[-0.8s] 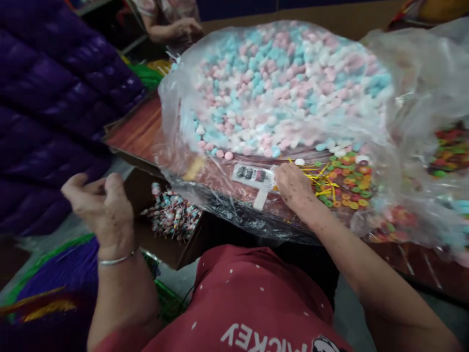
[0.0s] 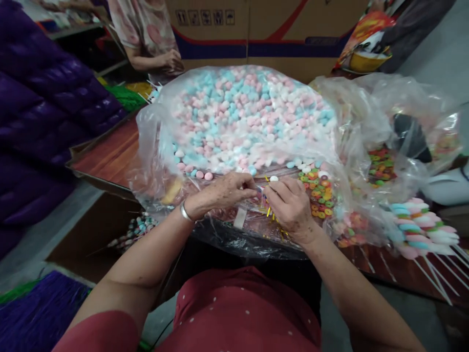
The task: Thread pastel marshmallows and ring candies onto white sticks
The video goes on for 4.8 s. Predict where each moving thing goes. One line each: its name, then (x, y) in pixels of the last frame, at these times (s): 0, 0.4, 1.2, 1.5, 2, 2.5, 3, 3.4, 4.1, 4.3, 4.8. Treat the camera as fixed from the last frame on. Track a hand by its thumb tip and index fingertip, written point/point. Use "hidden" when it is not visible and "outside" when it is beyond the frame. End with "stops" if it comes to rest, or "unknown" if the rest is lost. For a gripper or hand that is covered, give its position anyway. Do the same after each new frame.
pastel marshmallow and ring candy skewer: hidden hidden hidden hidden (413, 247) (325, 232) (313, 229) (312, 239) (300, 247) (296, 251) (290, 254)
clear printed candy wrapper: (254, 192) (276, 201) (316, 240) (324, 241) (296, 238) (273, 234) (269, 232) (269, 241) (271, 260) (269, 263) (267, 266)
left hand: (259, 193)/(254, 194) (265, 205)/(261, 210) (284, 232)/(280, 233) (289, 234)/(288, 238) (278, 229)/(276, 234) (267, 230)/(264, 233) (268, 228)/(259, 239) (269, 232)/(257, 241) (275, 264)/(270, 262) (277, 269)/(268, 268) (278, 273)/(272, 261)
right hand: (264, 195)/(261, 193) (276, 206)/(279, 188) (303, 230)/(300, 243) (311, 236)/(305, 245) (427, 265)/(421, 271) (373, 251)/(366, 243) (361, 244)/(350, 238) (360, 252)/(349, 247) (336, 242)/(330, 246) (331, 241)/(329, 247) (327, 244)/(333, 258)

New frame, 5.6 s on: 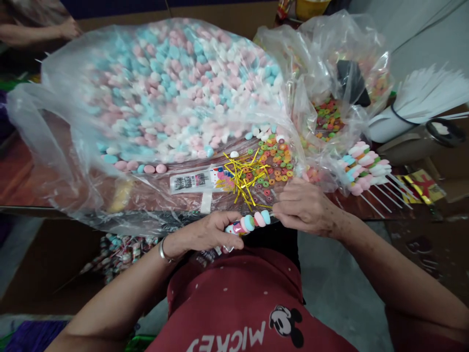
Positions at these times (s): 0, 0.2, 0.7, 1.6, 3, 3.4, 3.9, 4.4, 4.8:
pastel marshmallow and ring candy skewer: (248, 224) (251, 225) (250, 229) (244, 227) (237, 224) (240, 222) (242, 228) (241, 226) (238, 225)
clear printed candy wrapper: (221, 244) (232, 231) (231, 241) (228, 244) (218, 249) (231, 232) (223, 249) (230, 235) (223, 233)
left hand: (246, 247)/(242, 235) (248, 241)/(244, 230) (247, 253)/(243, 239) (245, 252)/(240, 241) (244, 248)/(239, 235) (240, 240)/(237, 230) (245, 248)/(241, 232) (247, 244)/(243, 220) (237, 238)/(231, 228)
right hand: (275, 208)/(279, 216) (276, 212)/(282, 219) (274, 212)/(281, 219) (262, 208)/(270, 216) (260, 206)/(268, 216) (263, 206)/(273, 214) (267, 212)/(275, 222) (262, 213)/(267, 222) (266, 211)/(273, 221)

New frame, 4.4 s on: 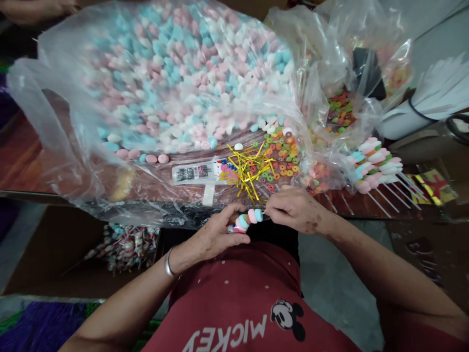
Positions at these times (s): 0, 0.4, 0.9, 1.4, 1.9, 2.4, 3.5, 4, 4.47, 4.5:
pastel marshmallow and ring candy skewer: (244, 221) (241, 219) (241, 234) (239, 219) (240, 215) (239, 219) (240, 219) (236, 220) (234, 225) (234, 225)
clear printed candy wrapper: (232, 229) (226, 226) (227, 240) (228, 225) (222, 233) (231, 225) (225, 224) (222, 227) (225, 230) (225, 230)
left hand: (249, 239)/(246, 215) (239, 232)/(233, 222) (243, 258)/(236, 244) (239, 233)/(238, 219) (247, 240)/(241, 222) (249, 234)/(247, 210) (235, 236)/(234, 224) (239, 240)/(233, 233) (242, 237)/(242, 222) (242, 238)/(242, 222)
right hand: (267, 208)/(271, 218) (270, 206)/(277, 217) (260, 218)/(270, 219) (267, 206)/(275, 216) (267, 202)/(279, 211) (259, 209)/(265, 218) (262, 209)/(273, 212) (259, 202)/(268, 211) (255, 212)/(264, 219) (254, 211)/(263, 218)

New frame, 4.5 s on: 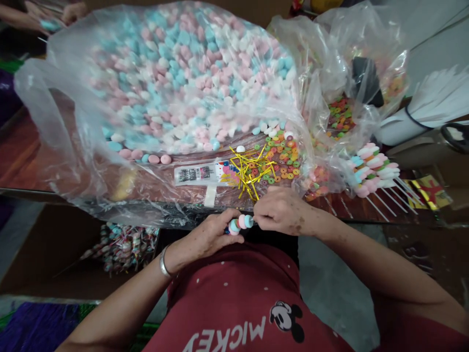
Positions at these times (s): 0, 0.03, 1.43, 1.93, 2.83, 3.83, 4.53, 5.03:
pastel marshmallow and ring candy skewer: (236, 226) (236, 226) (222, 202) (226, 196) (221, 192) (224, 185) (224, 192) (223, 191)
clear printed candy wrapper: (227, 231) (227, 231) (196, 175) (203, 180) (206, 176) (212, 165) (213, 182) (213, 178)
left hand: (243, 239)/(244, 223) (244, 239)/(244, 223) (208, 159)/(213, 166) (212, 164)/(216, 174) (188, 150)/(205, 157) (235, 172)/(231, 172) (216, 161)/(215, 172) (205, 162)/(223, 166)
right hand: (257, 213)/(266, 221) (256, 213)/(265, 220) (243, 224)/(244, 232) (251, 216)/(247, 224) (244, 215)/(239, 222) (236, 207)/(235, 214) (242, 210)/(240, 217) (238, 210)/(238, 219)

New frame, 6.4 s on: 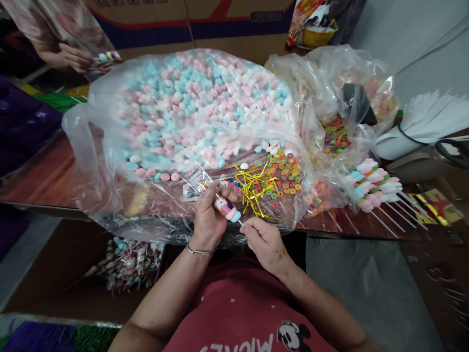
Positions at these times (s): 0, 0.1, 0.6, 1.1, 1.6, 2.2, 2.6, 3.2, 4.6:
pastel marshmallow and ring candy skewer: (223, 204) (223, 204) (224, 203) (219, 193) (233, 176) (243, 238) (247, 234) (252, 229) (256, 185)
clear printed candy wrapper: (210, 191) (209, 191) (212, 194) (215, 188) (232, 174) (243, 238) (247, 234) (252, 229) (258, 183)
gold twist tie: hidden hidden hidden hidden hidden (240, 237) hidden hidden (238, 199)
left hand: (216, 182)/(219, 189) (217, 179)/(219, 191) (224, 184)/(225, 196) (233, 189)/(232, 195) (247, 205)/(254, 214) (246, 248)/(233, 259) (240, 237)/(242, 240) (239, 237)/(248, 230) (245, 204)/(241, 206)
right hand: (244, 226)/(242, 237) (243, 226)/(241, 236) (243, 224)/(242, 233) (243, 226)/(241, 236) (244, 221)/(237, 227) (249, 240)/(241, 232) (248, 229)/(245, 230) (253, 232)/(256, 237) (250, 202)/(245, 205)

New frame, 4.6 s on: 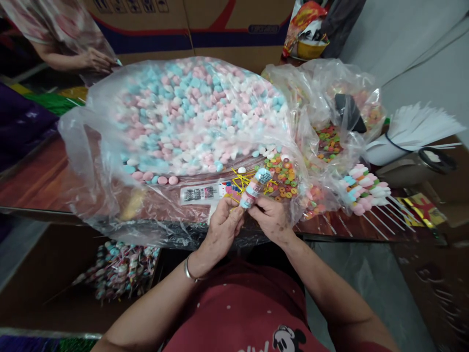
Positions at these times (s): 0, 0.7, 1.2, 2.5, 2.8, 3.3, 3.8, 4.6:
pastel marshmallow and ring candy skewer: (254, 189) (260, 200) hidden (219, 185) (181, 262) (180, 214) (48, 235) hidden
clear printed candy wrapper: (256, 187) (262, 199) hidden (219, 183) (179, 265) (180, 211) (45, 233) hidden
gold twist tie: (236, 202) (241, 205) hidden (222, 194) (203, 224) (177, 233) hidden hidden
left hand: (244, 207)/(239, 209) (242, 213)/(241, 220) (242, 232)/(244, 234) (179, 208)/(213, 229) (140, 234)/(204, 224) (167, 215)/(195, 220) (110, 235)/(99, 251) (205, 190)/(205, 179)
right hand: (248, 206)/(243, 208) (247, 218)/(245, 217) (248, 226)/(248, 224) (232, 191)/(225, 199) (213, 205)/(211, 215) (188, 225)/(186, 231) (216, 190)/(219, 190) (222, 180)/(225, 185)

